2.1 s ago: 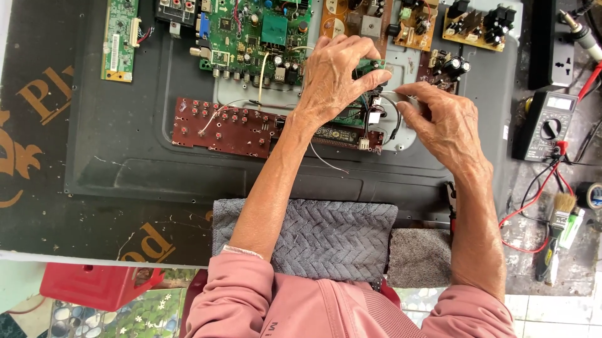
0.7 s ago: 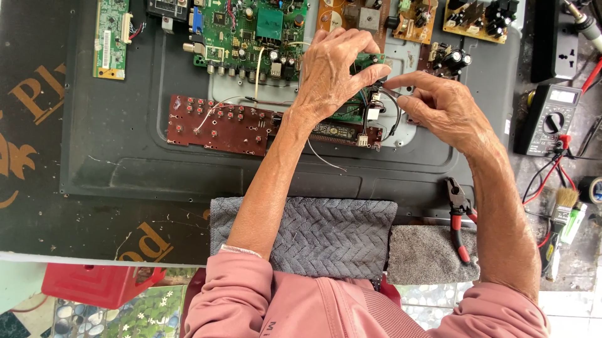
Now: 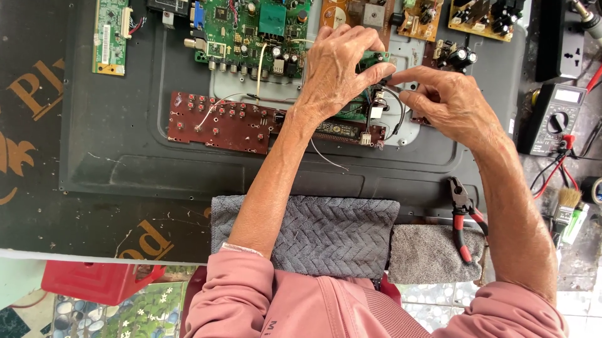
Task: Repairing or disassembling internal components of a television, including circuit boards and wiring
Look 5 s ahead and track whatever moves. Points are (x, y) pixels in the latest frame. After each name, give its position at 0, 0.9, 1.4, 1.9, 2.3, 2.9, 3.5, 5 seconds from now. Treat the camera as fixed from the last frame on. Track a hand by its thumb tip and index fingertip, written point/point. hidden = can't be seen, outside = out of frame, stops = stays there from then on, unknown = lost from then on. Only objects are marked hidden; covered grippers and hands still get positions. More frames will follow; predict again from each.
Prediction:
right hand: (402, 93)/(390, 83) (403, 90)/(410, 86) (404, 88)/(411, 86) (409, 101)/(402, 95) (410, 93)/(399, 94) (400, 97)/(399, 87) (402, 96)/(393, 88) (400, 94)/(394, 99)

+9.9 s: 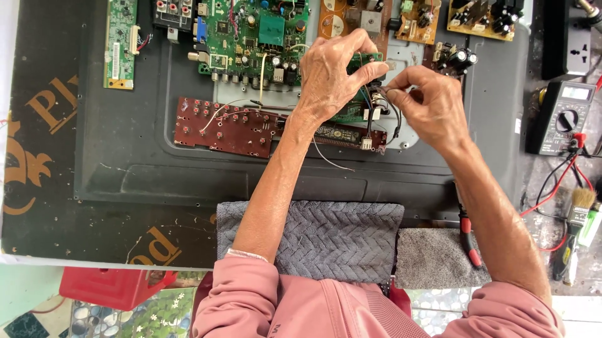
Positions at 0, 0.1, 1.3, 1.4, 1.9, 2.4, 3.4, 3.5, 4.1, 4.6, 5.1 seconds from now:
small silver blade: hidden hidden hidden hidden hidden hidden (548, 196) (551, 210) (555, 218) (539, 237) (539, 237)
left hand: (389, 64)/(368, 60) (389, 64)/(367, 60) (384, 60)/(366, 55) (383, 59)/(366, 55) (381, 62)/(369, 57) (380, 60)/(370, 60) (389, 62)/(378, 57) (390, 64)/(380, 57) (396, 60)/(380, 57) (389, 66)/(375, 63) (391, 75)/(371, 64)
right hand: (388, 91)/(391, 93) (386, 92)/(389, 93) (389, 81)/(390, 90) (392, 80)/(393, 87) (388, 88)/(391, 90) (384, 88)/(388, 92) (550, 180)/(553, 176) (556, 184)/(559, 183) (562, 213)/(564, 208) (442, 108)/(443, 104) (385, 99)/(389, 102)

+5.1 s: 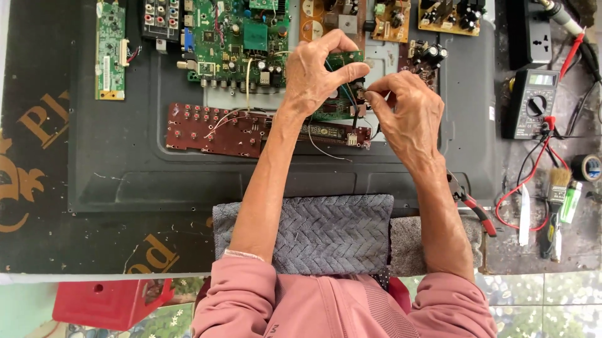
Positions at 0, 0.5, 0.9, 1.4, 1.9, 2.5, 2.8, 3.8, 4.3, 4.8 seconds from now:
small silver blade: (524, 215) (524, 215) (524, 215) (524, 215) (524, 215) (524, 215) (524, 215) (524, 215) (539, 205) (548, 199)
short black sleeved cable: (378, 117) (388, 111) (391, 117) (397, 119) (400, 120) (399, 122) (395, 115) stops
left hand: (372, 66)/(353, 59) (367, 59)/(353, 58) (354, 52)/(356, 47) (354, 49)/(347, 51) (344, 47)/(336, 58) (343, 46)/(340, 55) (347, 35)/(341, 45) unknown
right hand: (368, 91)/(372, 93) (392, 91)/(395, 92) (395, 94)/(401, 91) (409, 85)/(404, 85) (415, 86)/(413, 86) (412, 95)/(409, 83) (419, 96)/(415, 83) (542, 222)/(545, 219) (531, 216)/(534, 206) (535, 214)/(537, 204)

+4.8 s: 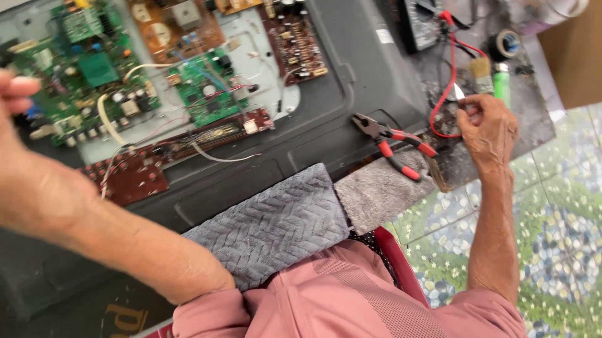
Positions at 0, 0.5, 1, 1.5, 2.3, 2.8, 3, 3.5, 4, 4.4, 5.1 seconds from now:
small silver blade: (460, 97) (417, 111) (417, 111) (417, 111) (417, 111) (417, 111) (417, 111) (417, 111) (455, 94) (369, 110) (242, 125)
red and black pliers: (386, 138) (386, 138) (376, 134) (336, 120) (270, 119) (270, 118) (306, 114) (362, 126) (359, 130) stops
long brown button and display board: (167, 159) (167, 159) (167, 159) (163, 157) (157, 159) (147, 163) stops
left hand: outside/(17, 80) (170, 80)/(172, 87) (204, 111)/(192, 110) (199, 119)/(214, 116) (212, 121)/(224, 114) (207, 124)/(222, 114) (207, 118)/(221, 113) (235, 124)/(209, 117) (236, 124)/(218, 110) (222, 125)/(206, 112) (215, 121)/(231, 109)
right hand: (463, 113)/(461, 103) (395, 138)/(410, 103) (385, 144)/(394, 119) (352, 136)/(360, 126) (306, 131)/(305, 110) (300, 124)/(309, 118) (336, 141)/(339, 117) (359, 149)/(366, 138) (454, 108)/(463, 101) (388, 113)/(385, 109) (274, 123)/(266, 111)

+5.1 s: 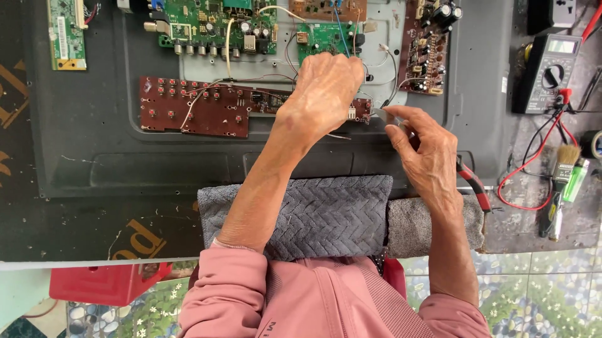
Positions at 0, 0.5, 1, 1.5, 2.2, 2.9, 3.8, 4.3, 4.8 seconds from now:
small silver blade: (389, 119) (399, 128) (375, 125) (366, 125) (373, 117) hidden (378, 128) (374, 133) (366, 140)
long brown button and display board: (251, 108) (250, 107) (247, 106) (247, 107) (254, 112) (265, 122) (258, 120) (252, 123) (250, 124)
left hand: (321, 95)/(342, 91) (316, 89)/(335, 96) (320, 89)/(334, 92) (320, 89)/(338, 87) (353, 106)/(339, 74) (430, 118)/(428, 107) (350, 111)/(346, 90) (346, 114)/(341, 97) (347, 114)/(336, 97)
right hand: (390, 126)/(387, 111) (394, 134)/(392, 113) (379, 133)/(378, 102) (371, 136)/(376, 108) (376, 128)/(382, 100) (375, 130)/(384, 106) (379, 130)/(383, 102) (377, 133)/(379, 107) (375, 141)/(374, 108)

